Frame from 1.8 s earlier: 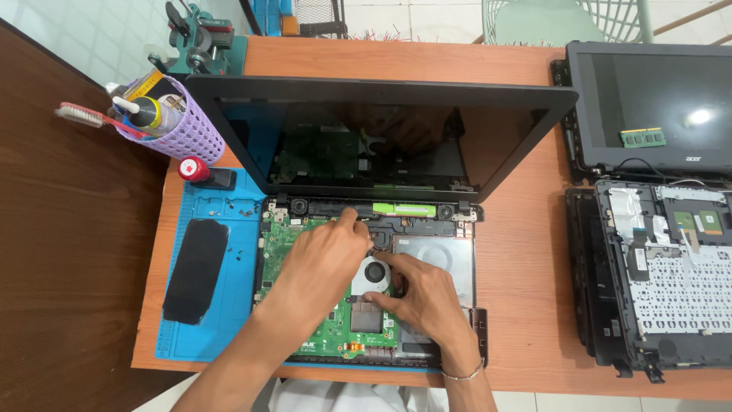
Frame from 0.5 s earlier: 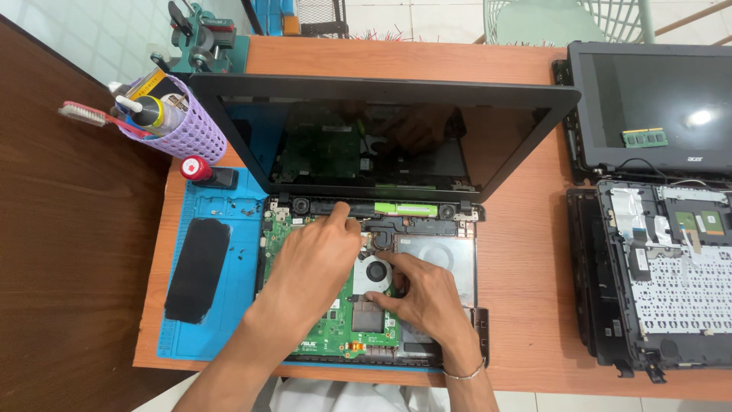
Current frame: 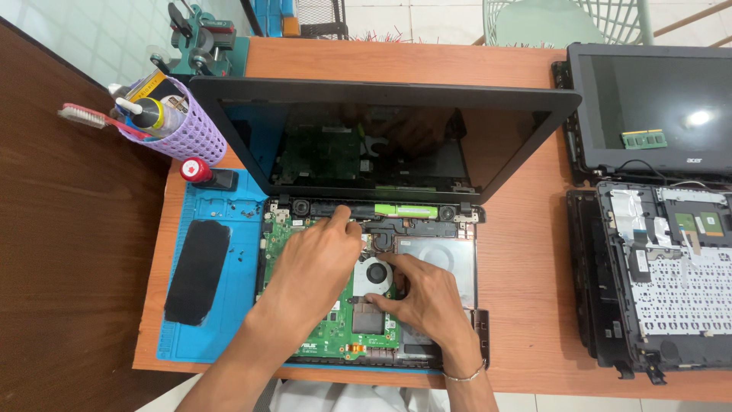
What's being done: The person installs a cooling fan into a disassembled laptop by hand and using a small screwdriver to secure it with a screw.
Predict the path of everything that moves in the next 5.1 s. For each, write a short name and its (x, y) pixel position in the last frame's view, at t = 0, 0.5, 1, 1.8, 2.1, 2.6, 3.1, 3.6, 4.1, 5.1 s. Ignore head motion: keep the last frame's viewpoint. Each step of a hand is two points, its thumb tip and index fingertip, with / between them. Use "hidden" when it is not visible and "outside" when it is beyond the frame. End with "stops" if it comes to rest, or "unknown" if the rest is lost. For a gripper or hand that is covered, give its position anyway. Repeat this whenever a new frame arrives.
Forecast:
left hand: (336, 250)/(340, 243) (336, 251)/(341, 241) (339, 251)/(344, 243) (340, 255)/(350, 244) (341, 253)/(349, 245) (346, 255)/(356, 247) (351, 264)/(366, 244) (348, 271)/(364, 249) (349, 266)/(358, 251) (342, 273)/(366, 247)

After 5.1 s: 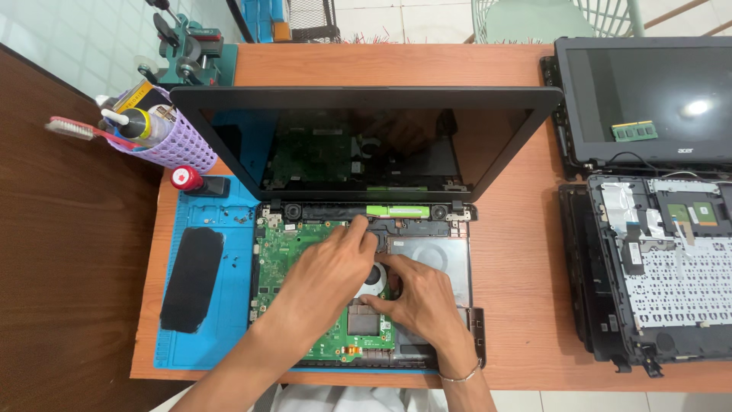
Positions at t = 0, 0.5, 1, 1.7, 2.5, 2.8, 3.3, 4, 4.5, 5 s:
left hand: (333, 279)/(356, 252) (335, 274)/(353, 254) (337, 256)/(345, 248) (336, 257)/(337, 251) (313, 315)/(322, 304) (316, 313)/(322, 303) (320, 321)/(327, 310) (315, 328)/(320, 310) (319, 321)/(320, 314) (313, 330)/(317, 316)

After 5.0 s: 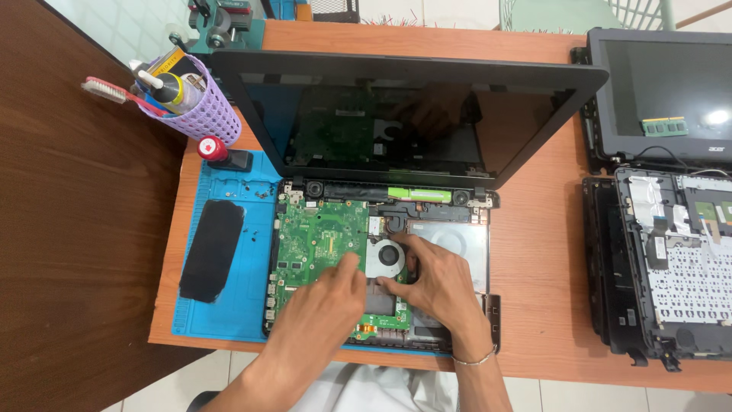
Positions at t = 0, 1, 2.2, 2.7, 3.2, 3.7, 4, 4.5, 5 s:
left hand: (331, 304)/(336, 291) (333, 307)/(344, 291) (335, 312)/(346, 289) (335, 297)/(339, 288) (339, 299)/(341, 290) (343, 302)/(347, 291) (341, 309)/(352, 290) (334, 302)/(343, 288) (339, 296)/(345, 285)

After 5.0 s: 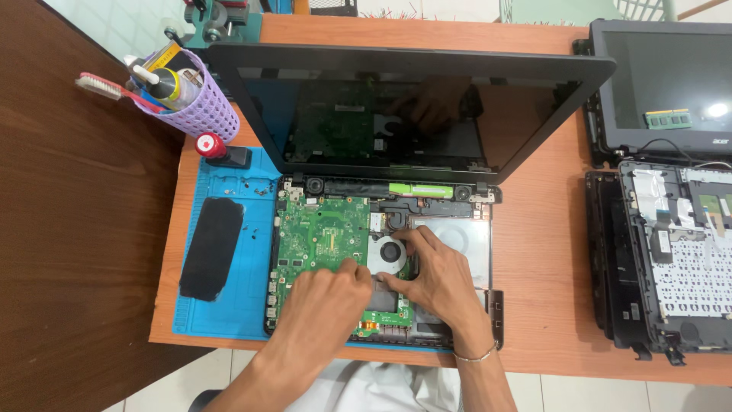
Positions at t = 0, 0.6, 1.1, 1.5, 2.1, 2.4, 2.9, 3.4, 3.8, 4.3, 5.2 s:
small green screwdriver: hidden hidden hidden hidden hidden hidden hidden hidden hidden (346, 283) (334, 271)
left hand: (340, 293)/(345, 282) (342, 289)/(344, 279) (332, 302)/(346, 280) (355, 284)/(335, 288) (350, 285)/(336, 289) (330, 300)/(343, 280) (335, 296)/(342, 283) (335, 305)/(343, 290) (331, 300)/(335, 291) (347, 291)/(330, 291) (355, 278)/(355, 281)

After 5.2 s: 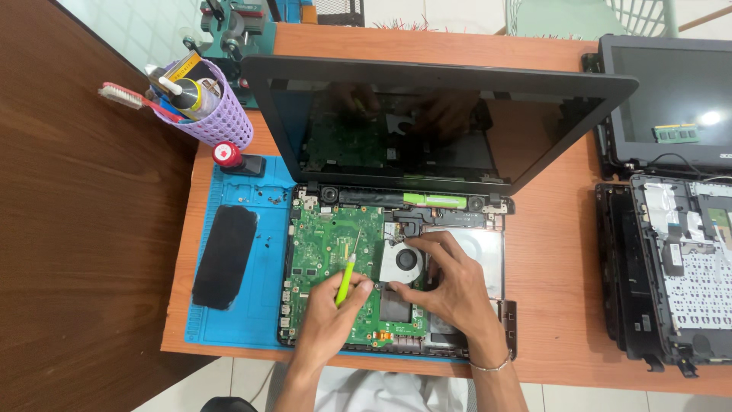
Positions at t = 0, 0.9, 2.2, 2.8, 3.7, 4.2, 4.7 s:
silver laptop cooling fan: (401, 263) (403, 263) (388, 265) (377, 269) (400, 270) stops
small green screwdriver: (347, 278) (352, 276) (331, 290) (261, 265) (316, 271) stops
left hand: (368, 285)/(367, 289) (373, 284)/(371, 289) (352, 288)/(347, 278) (269, 263)/(264, 251) (323, 271)/(322, 257) stops
right hand: (394, 285)/(409, 243) (395, 286)/(411, 244) (377, 287)/(394, 243) (370, 294)/(383, 253) (391, 293)/(409, 252) stops

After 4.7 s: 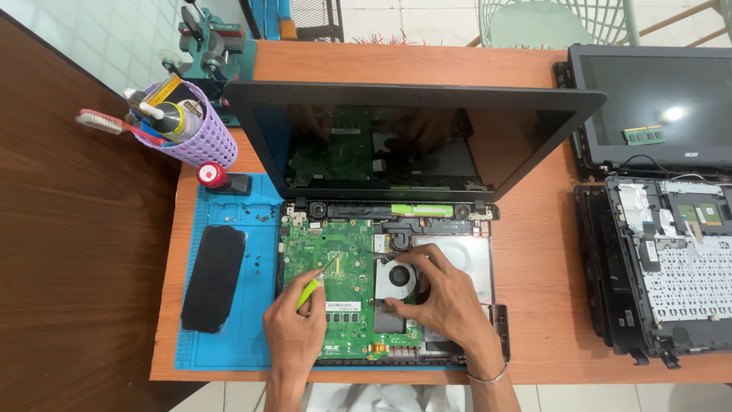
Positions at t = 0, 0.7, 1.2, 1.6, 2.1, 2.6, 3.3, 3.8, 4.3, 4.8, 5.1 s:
small green screwdriver: (312, 286) (314, 286) (329, 287) (357, 283) (359, 283) (360, 283) (351, 280) (361, 282) stops
left hand: (318, 287)/(317, 272) (320, 287)/(317, 274) (335, 289)/(333, 272) (364, 288)/(360, 271) (366, 288)/(361, 272) (366, 290)/(362, 271) (359, 285)/(356, 264) (372, 282)/(370, 269) stops
right hand: (387, 306)/(400, 266) (387, 303)/(397, 261) (394, 307)/(402, 252) (408, 296)/(417, 263) (406, 295)/(413, 266) (406, 293)/(413, 264) (409, 290)/(410, 264) (390, 302)/(399, 257) (394, 294)/(399, 256) stops

